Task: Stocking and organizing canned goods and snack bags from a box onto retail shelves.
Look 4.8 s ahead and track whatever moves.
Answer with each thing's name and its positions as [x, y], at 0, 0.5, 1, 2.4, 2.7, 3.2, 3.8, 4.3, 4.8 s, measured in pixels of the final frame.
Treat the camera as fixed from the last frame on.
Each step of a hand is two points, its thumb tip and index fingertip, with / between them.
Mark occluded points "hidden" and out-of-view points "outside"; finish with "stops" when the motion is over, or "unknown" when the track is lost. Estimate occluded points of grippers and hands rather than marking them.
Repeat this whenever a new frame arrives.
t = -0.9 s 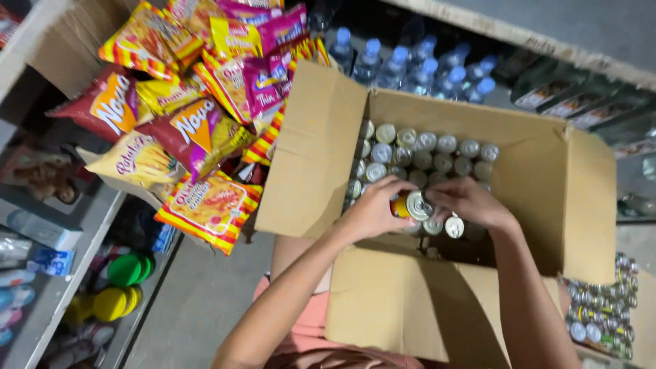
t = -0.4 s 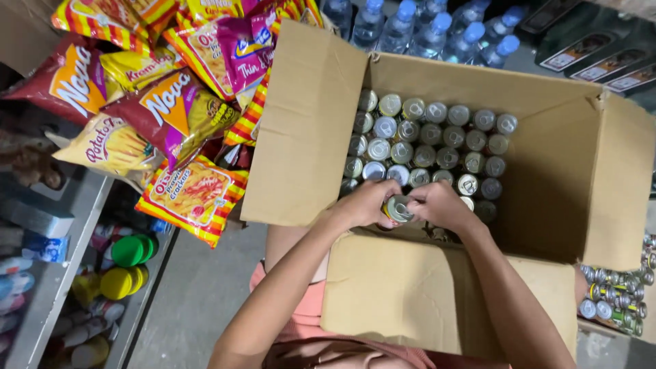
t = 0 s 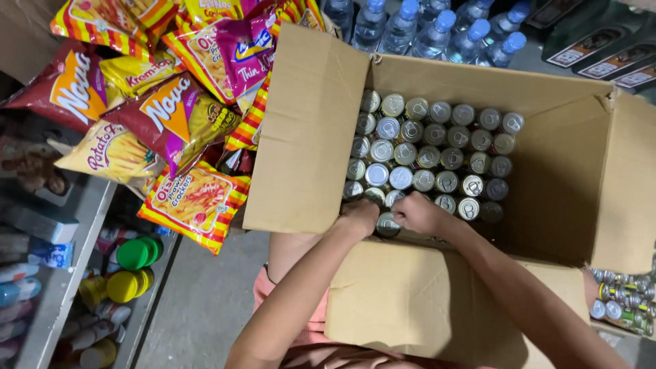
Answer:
small yellow-labeled can with silver lid: [387, 223] [380, 218] [379, 218] [377, 215] [380, 218] [380, 218] [381, 220] [383, 220] [377, 216]
left hand: [364, 218]/[366, 215] [365, 215]/[367, 212] [367, 212]/[369, 206] [370, 239]/[367, 227] [362, 227]/[362, 222] [365, 230]/[365, 227] [366, 231]/[366, 228] [370, 231]/[368, 227] [363, 228]/[363, 225]
right hand: [400, 216]/[402, 218] [389, 213]/[389, 212] [397, 224]/[386, 217] [409, 237]/[383, 222] [419, 235]/[397, 227] [404, 227]/[395, 213] [410, 233]/[393, 215] [413, 233]/[401, 226] [421, 229]/[424, 226]

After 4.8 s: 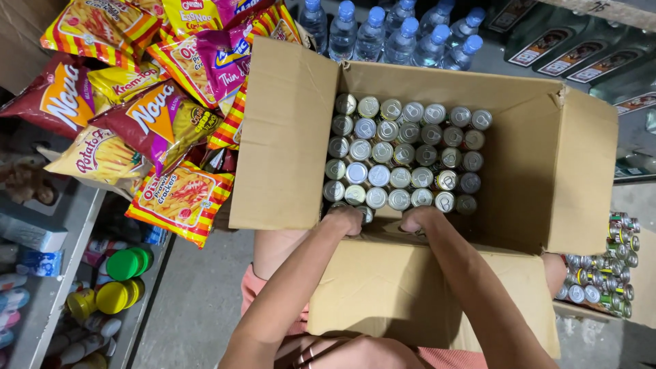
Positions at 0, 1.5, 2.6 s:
left hand: [352, 226]/[352, 223] [356, 188]/[368, 177] outside
right hand: [407, 226]/[410, 224] [371, 196]/[366, 191] outside

